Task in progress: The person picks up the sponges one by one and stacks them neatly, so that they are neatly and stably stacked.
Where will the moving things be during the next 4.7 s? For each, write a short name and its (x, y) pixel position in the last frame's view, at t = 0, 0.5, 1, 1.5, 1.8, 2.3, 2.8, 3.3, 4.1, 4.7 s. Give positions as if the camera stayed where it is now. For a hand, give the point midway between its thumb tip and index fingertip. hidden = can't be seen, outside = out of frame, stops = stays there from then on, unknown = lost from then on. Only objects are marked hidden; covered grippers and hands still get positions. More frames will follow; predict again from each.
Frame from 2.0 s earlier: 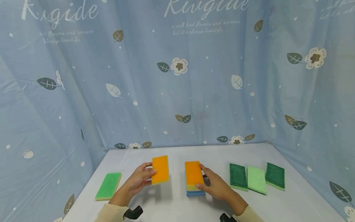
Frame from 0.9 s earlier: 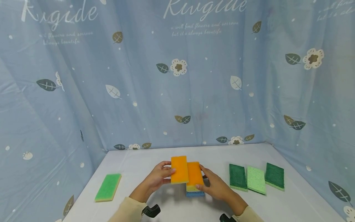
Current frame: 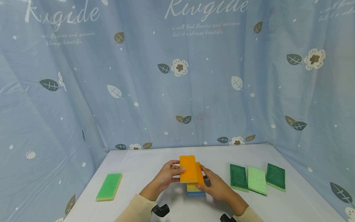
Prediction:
left hand: (182, 166) (185, 166) (187, 165) (187, 165) (188, 166) (187, 167) (187, 167) (188, 168) (183, 167) (158, 172)

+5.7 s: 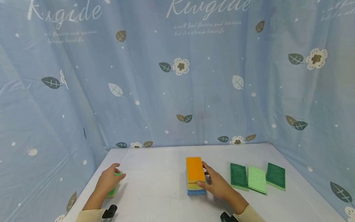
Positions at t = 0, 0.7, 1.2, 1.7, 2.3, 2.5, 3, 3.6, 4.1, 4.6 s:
bright green and yellow sponge: (113, 188) (111, 185) (111, 184) (112, 183) (117, 179) (120, 179) (127, 176) (138, 174) (150, 170) (158, 167)
left hand: (119, 171) (103, 181) (104, 187) (107, 185) (110, 179) (113, 179) (121, 177) (132, 175) (143, 170) (151, 168)

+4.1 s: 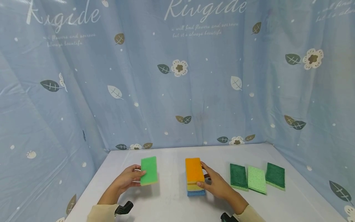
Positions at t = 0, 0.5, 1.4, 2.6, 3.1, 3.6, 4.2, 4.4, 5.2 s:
bright green and yellow sponge: (149, 171) (156, 168) (166, 165) (182, 166) (186, 167) (190, 167) (193, 166) stops
left hand: (142, 172) (150, 169) (161, 165) (176, 165) (180, 166) (184, 165) (187, 164) stops

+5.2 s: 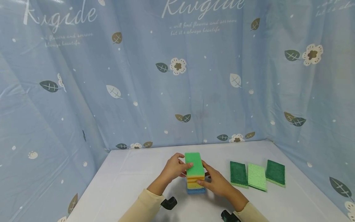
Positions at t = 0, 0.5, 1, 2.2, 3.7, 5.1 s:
bright green and yellow sponge: (194, 165) (194, 165) (193, 164) (187, 170) stops
dark green scouring sponge: (239, 175) (239, 175) (239, 175) (239, 175) (235, 173) (230, 171)
right hand: (197, 171) (197, 171) (197, 171) (217, 174) (238, 172) (235, 167)

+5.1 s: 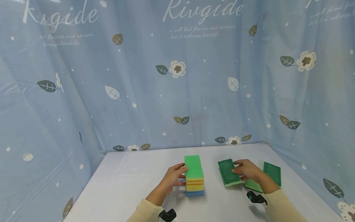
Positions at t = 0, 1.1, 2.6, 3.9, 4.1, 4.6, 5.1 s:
dark green scouring sponge: (229, 173) (215, 164) (199, 164) (194, 162) stops
right hand: (233, 168) (220, 160) (204, 160) (198, 158) stops

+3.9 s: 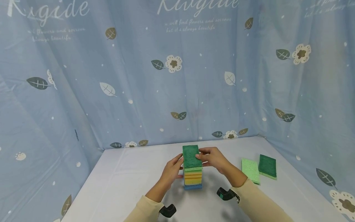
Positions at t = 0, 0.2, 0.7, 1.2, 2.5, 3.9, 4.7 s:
right hand: (196, 154) (196, 154) (196, 154) (195, 154) (195, 154) (241, 165) (254, 165)

